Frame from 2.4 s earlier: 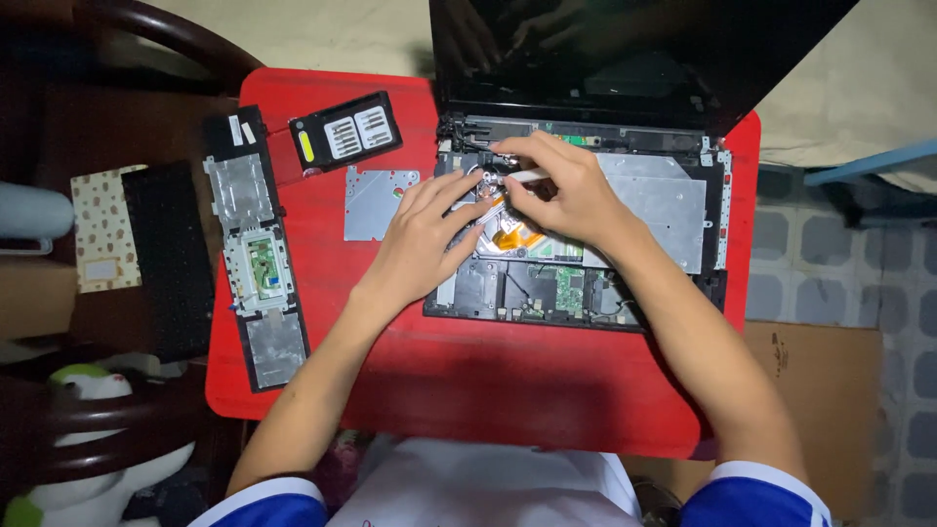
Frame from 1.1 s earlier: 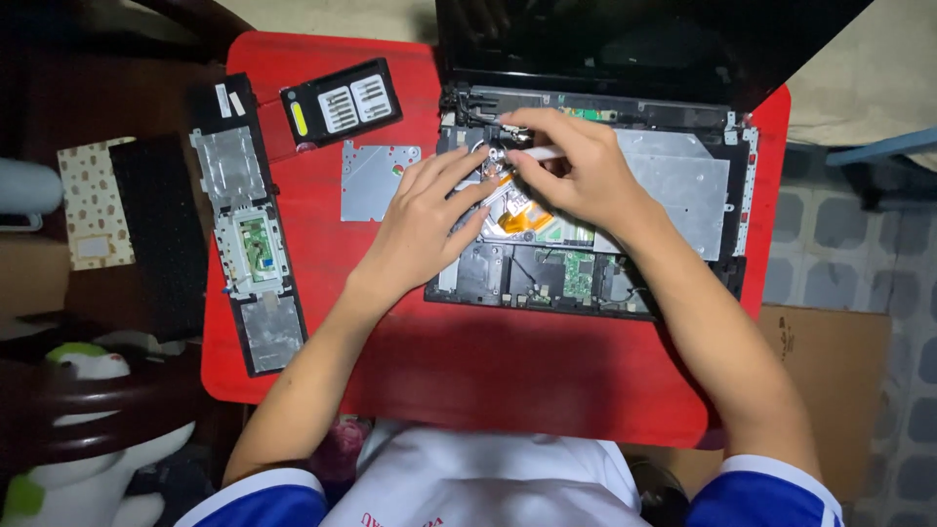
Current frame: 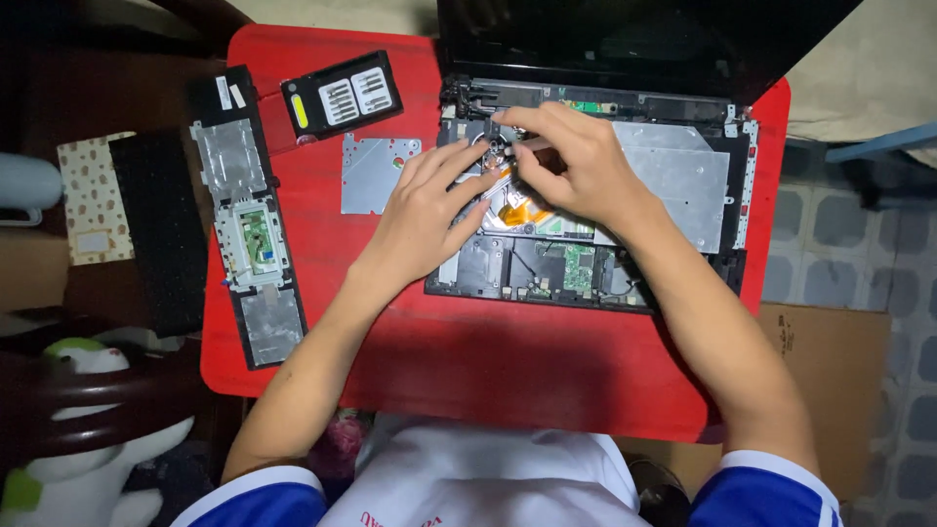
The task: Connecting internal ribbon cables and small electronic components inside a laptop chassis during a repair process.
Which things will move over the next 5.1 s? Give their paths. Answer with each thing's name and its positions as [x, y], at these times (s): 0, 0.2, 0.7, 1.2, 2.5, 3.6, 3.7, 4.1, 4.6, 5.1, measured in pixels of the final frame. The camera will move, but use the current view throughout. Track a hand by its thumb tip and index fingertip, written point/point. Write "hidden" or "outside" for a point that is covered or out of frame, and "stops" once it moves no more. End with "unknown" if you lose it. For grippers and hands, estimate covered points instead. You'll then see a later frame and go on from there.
small silver-white precision screwdriver: [536, 143] [540, 145] [549, 125] [536, 131] [542, 139] stops
right hand: [514, 144]/[501, 120] [509, 145]/[502, 124] [530, 121]/[521, 96] [517, 132]/[510, 109] [516, 134]/[506, 106] [519, 136]/[509, 98] [513, 137]/[504, 96] [515, 130]/[509, 106] [516, 136]/[508, 118] [516, 138]/[509, 121]

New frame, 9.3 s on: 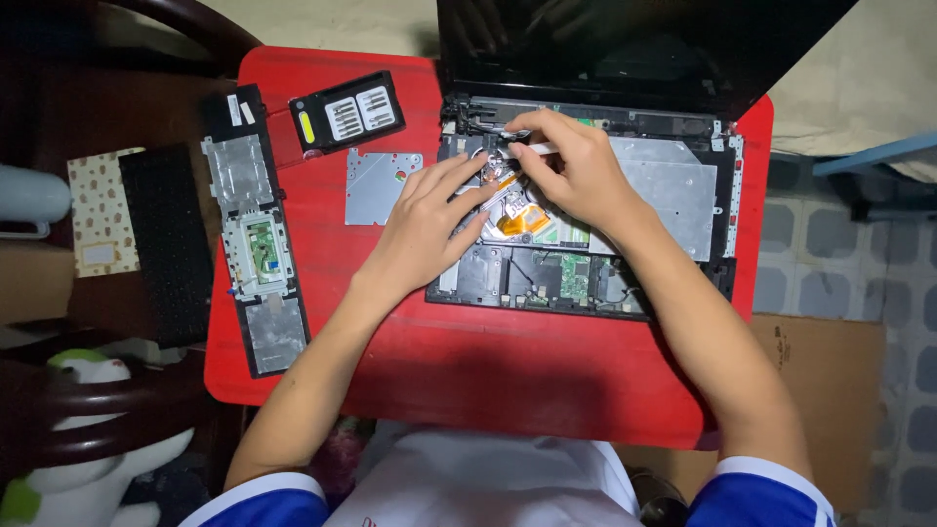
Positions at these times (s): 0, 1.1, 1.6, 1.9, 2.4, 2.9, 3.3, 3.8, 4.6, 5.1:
small silver-white precision screwdriver: [540, 149] [558, 157] [544, 168] [554, 165] [557, 160] [549, 167] [549, 163] [548, 157] [543, 161] [548, 153]
right hand: [511, 143]/[504, 124] [546, 142]/[528, 135] [531, 156]/[511, 152] [545, 147]/[521, 144] [540, 143]/[524, 142] [538, 148]/[515, 150] [521, 160]/[517, 156] [517, 152]/[508, 126] [516, 160]/[504, 135] [528, 164]/[513, 118]

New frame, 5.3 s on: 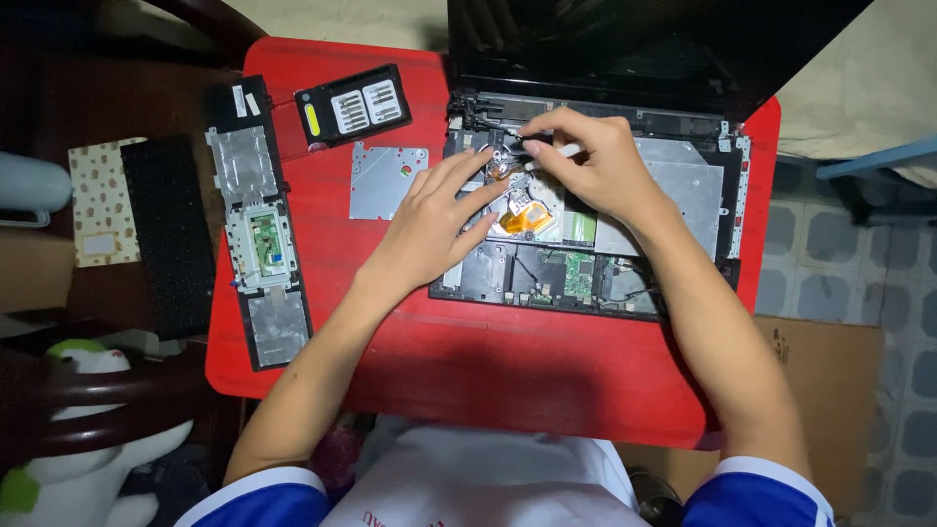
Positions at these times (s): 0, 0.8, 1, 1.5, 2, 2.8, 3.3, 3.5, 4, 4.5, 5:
right hand: [527, 144]/[519, 130] [529, 151]/[515, 137] [525, 147]/[517, 135] [527, 156]/[516, 121] [530, 143]/[522, 130] [528, 151]/[522, 120] [528, 149]/[523, 133] [525, 151]/[517, 140] [524, 154]/[514, 140] [538, 151]/[524, 141] [545, 152]/[524, 145]

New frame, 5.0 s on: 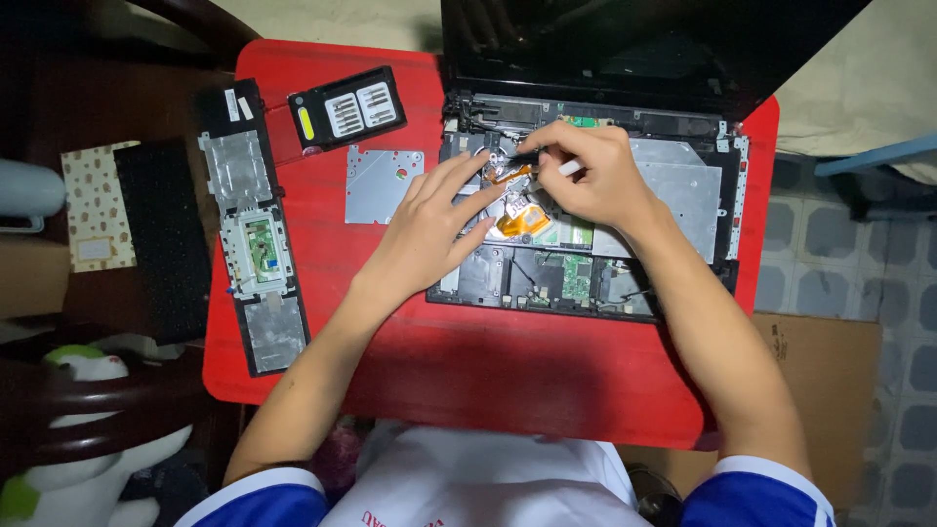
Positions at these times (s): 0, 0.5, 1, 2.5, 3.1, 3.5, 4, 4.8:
small silver-white precision screwdriver: [565, 168] [564, 169] [564, 169] [550, 180] [544, 184] stops
right hand: [542, 155]/[520, 148] [541, 154]/[519, 147] [541, 154]/[519, 150] [523, 169]/[505, 163] [514, 172]/[503, 172] [513, 177]/[498, 172] [514, 184]/[497, 154] [511, 179]/[499, 171]

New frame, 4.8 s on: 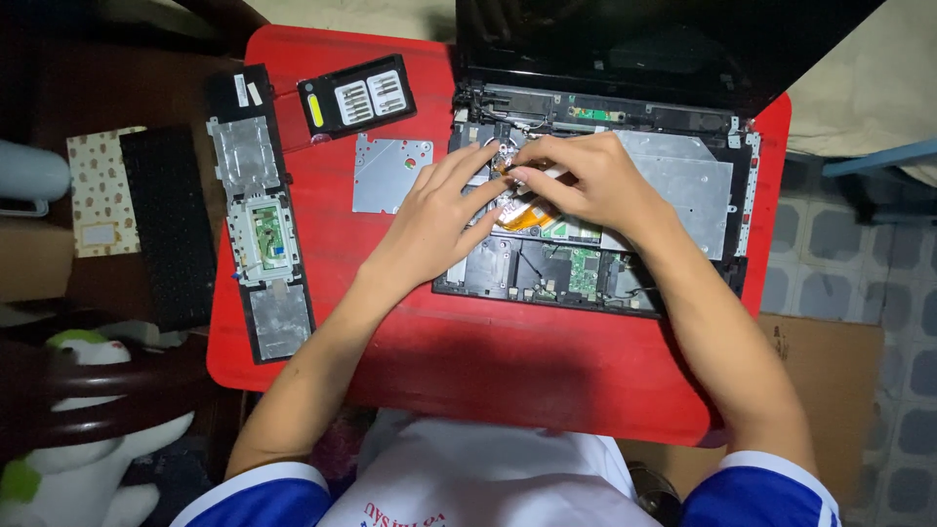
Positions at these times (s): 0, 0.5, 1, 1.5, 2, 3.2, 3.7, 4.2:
small silver-white precision screwdriver: [550, 174] [546, 175] [539, 180] [541, 180] [539, 186] [531, 172] hidden hidden
left hand: [499, 210]/[505, 186] [497, 209]/[507, 185] [496, 209]/[505, 184] [496, 210]/[506, 185] [498, 209]/[502, 190] [498, 208]/[506, 194] [497, 209]/[496, 210] [494, 202]/[503, 196]
right hand: [521, 169]/[510, 162] [522, 177]/[505, 151] [514, 181]/[495, 163] [516, 182]/[500, 161] [513, 183]/[497, 175] [522, 178]/[512, 164] [515, 191]/[499, 176] [518, 196]/[506, 172]

